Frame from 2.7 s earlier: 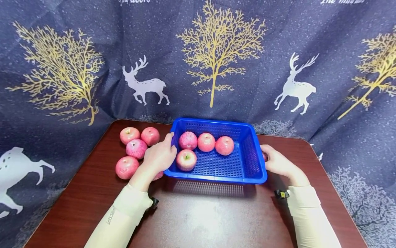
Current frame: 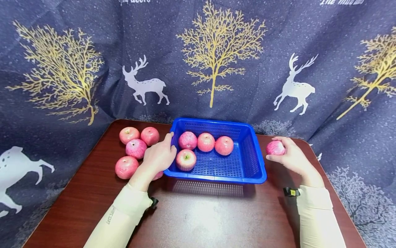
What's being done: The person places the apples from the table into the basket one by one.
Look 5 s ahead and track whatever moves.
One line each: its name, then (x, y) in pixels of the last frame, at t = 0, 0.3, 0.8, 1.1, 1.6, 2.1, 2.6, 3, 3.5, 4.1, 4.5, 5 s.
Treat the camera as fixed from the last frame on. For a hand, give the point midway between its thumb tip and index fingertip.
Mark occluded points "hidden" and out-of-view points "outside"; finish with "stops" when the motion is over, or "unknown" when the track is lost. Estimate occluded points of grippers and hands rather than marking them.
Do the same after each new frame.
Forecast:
pink-red streaked apple: (275, 149) (279, 144) (277, 141) (269, 140) (254, 141) (238, 143) (224, 147) (213, 153) (206, 157) (205, 159) stops
right hand: (270, 148) (274, 142) (271, 138) (264, 137) (249, 138) (232, 142) (218, 148) (207, 154) (201, 158) (201, 160) stops

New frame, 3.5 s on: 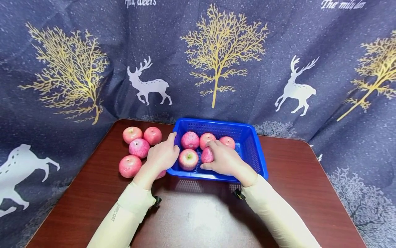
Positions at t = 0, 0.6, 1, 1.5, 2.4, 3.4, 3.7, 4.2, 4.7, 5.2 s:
right hand: (203, 158) (203, 160) (203, 162) (204, 162) (205, 159) (243, 137) (253, 135) (258, 134) (256, 136) (250, 142)

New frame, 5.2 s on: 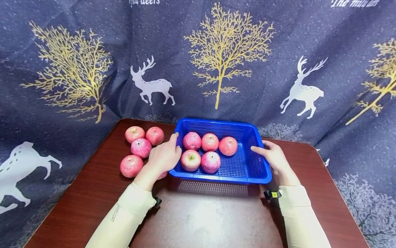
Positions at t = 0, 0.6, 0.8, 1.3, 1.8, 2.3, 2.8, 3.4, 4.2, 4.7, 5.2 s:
left hand: (177, 139) (179, 139) (179, 138) (167, 132) (150, 126) (138, 121) (135, 123) (138, 126) (139, 129) (138, 130) (136, 119)

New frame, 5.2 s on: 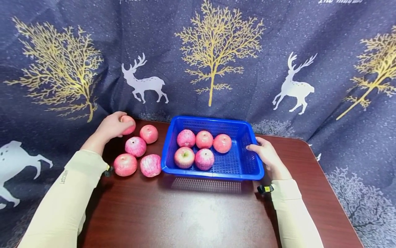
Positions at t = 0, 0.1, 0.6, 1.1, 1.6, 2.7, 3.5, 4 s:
red and yellow apple: (127, 125) (128, 123) (145, 116) (168, 123) (188, 131) (215, 143) (224, 156) (226, 160)
left hand: (128, 118) (129, 116) (146, 108) (170, 116) (193, 125) (221, 142) (229, 156) (231, 160)

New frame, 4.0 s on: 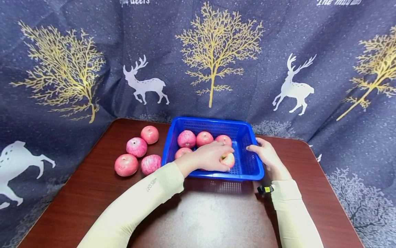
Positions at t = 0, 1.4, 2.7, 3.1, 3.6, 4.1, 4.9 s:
left hand: (231, 160) (231, 163) (226, 155) (212, 143) (190, 133) (164, 130) (143, 143)

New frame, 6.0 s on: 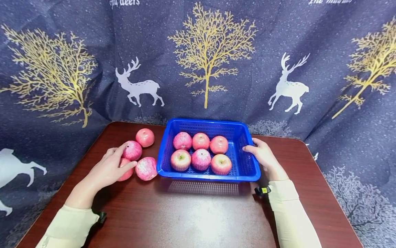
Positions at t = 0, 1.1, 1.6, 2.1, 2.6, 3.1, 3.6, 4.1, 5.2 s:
red apple: (124, 169) (124, 167) (124, 168) (125, 167) (124, 163) (124, 152) (136, 141) (152, 134) (192, 122)
left hand: (130, 153) (127, 165) (126, 169) (127, 169) (126, 163) (126, 149) (137, 136) (152, 130) (192, 119)

